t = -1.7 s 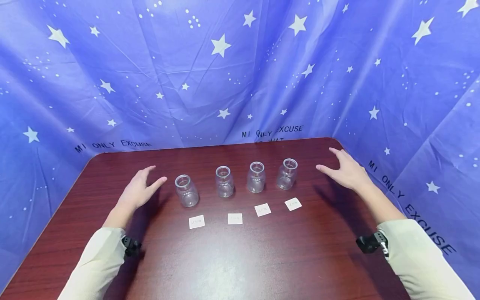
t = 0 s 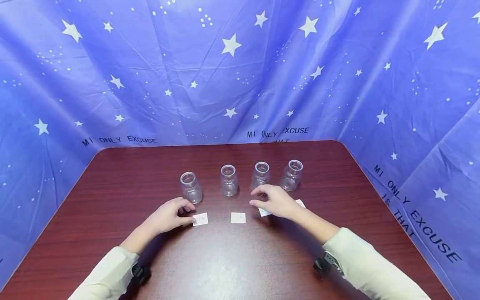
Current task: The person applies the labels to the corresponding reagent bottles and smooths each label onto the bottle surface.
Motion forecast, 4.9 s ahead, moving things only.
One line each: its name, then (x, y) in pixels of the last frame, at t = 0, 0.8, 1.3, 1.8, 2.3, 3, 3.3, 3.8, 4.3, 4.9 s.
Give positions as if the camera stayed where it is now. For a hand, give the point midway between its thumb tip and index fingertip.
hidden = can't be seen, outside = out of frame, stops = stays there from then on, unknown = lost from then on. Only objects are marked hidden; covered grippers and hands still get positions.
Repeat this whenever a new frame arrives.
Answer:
white adhesive label: (200, 219) (200, 219) (200, 218) (200, 219) (200, 219) (209, 210) (213, 209) (215, 209) stops
left hand: (196, 217) (198, 221) (197, 222) (197, 222) (197, 221) (200, 218) (204, 217) (208, 217) (208, 216) (214, 214)
right hand: (255, 199) (220, 212) (208, 217) (206, 220) (207, 222) (216, 213) (220, 212) (223, 212) stops

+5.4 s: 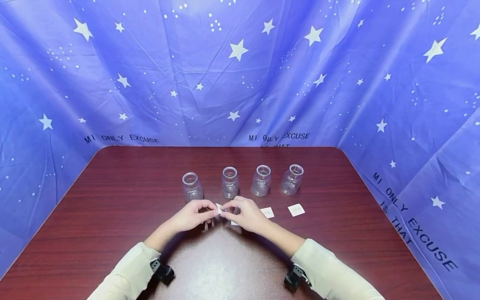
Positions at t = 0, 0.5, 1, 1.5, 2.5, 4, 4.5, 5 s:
white adhesive label: (220, 208) (220, 212) (222, 210) (224, 207) (231, 202) (238, 202) stops
pale blue label backing paper: hidden hidden hidden hidden (224, 209) (214, 214) (215, 217) (215, 217)
left hand: (221, 215) (222, 216) (222, 214) (221, 214) (219, 216) (209, 220) stops
right hand: (224, 214) (224, 215) (228, 212) (232, 209) (241, 204) (248, 202) stops

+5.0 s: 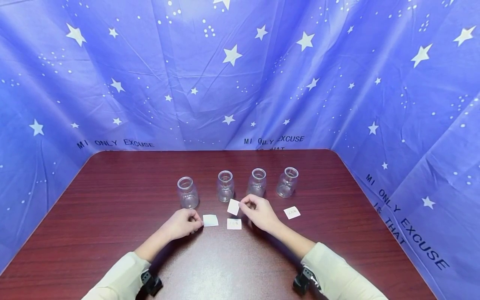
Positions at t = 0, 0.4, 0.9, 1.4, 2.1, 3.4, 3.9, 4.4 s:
white adhesive label: (233, 208) (231, 208) (228, 208) (226, 209) (227, 208) (226, 205) (224, 205) (219, 204)
left hand: (203, 226) (205, 220) (215, 214) (223, 212) (226, 208) (223, 207) (221, 206) (215, 205)
right hand: (243, 207) (240, 207) (237, 208) (235, 208) (233, 210) (233, 208) (233, 206) (228, 207)

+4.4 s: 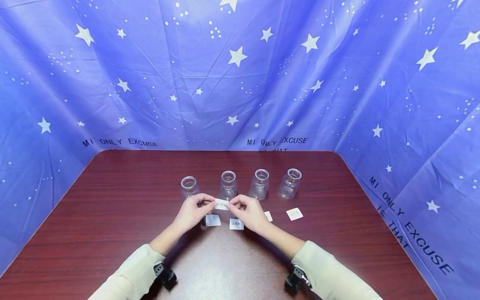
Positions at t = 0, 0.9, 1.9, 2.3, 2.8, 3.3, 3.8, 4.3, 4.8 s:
white adhesive label: (222, 204) (208, 205) (196, 205) (193, 204) (191, 203) stops
left hand: (219, 205) (206, 209) (193, 208) (190, 208) (187, 207) (187, 206) stops
right hand: (231, 207) (218, 208) (206, 207) (202, 205) (199, 204) (200, 203) (200, 202) (199, 194) (198, 194)

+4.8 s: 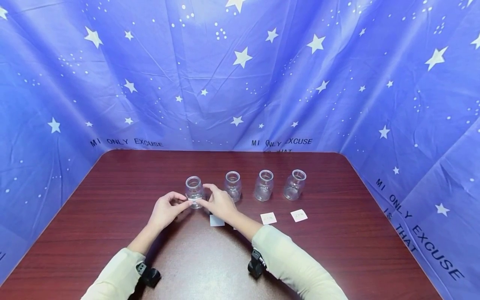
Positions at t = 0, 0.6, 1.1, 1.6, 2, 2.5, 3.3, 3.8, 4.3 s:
left hand: (190, 202) (191, 196) (189, 196) (190, 200) (190, 198) (189, 197) (187, 200) (188, 207) (201, 213)
right hand: (202, 194) (203, 192) (204, 195) (203, 196) (203, 196) (203, 195) (203, 196) (211, 201) (226, 208)

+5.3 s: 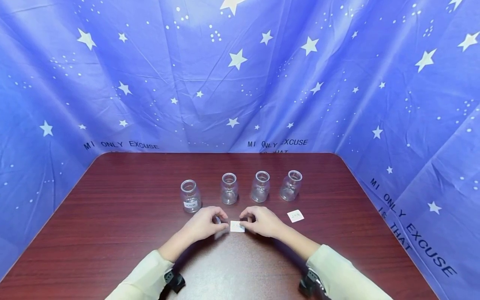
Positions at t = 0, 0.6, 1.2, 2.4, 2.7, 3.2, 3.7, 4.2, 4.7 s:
white adhesive label: (237, 227) (237, 226) (236, 226) (236, 218) stops
left hand: (230, 225) (236, 229) (235, 229) (232, 226) (232, 224) (232, 223) (233, 222) (234, 221) (239, 217)

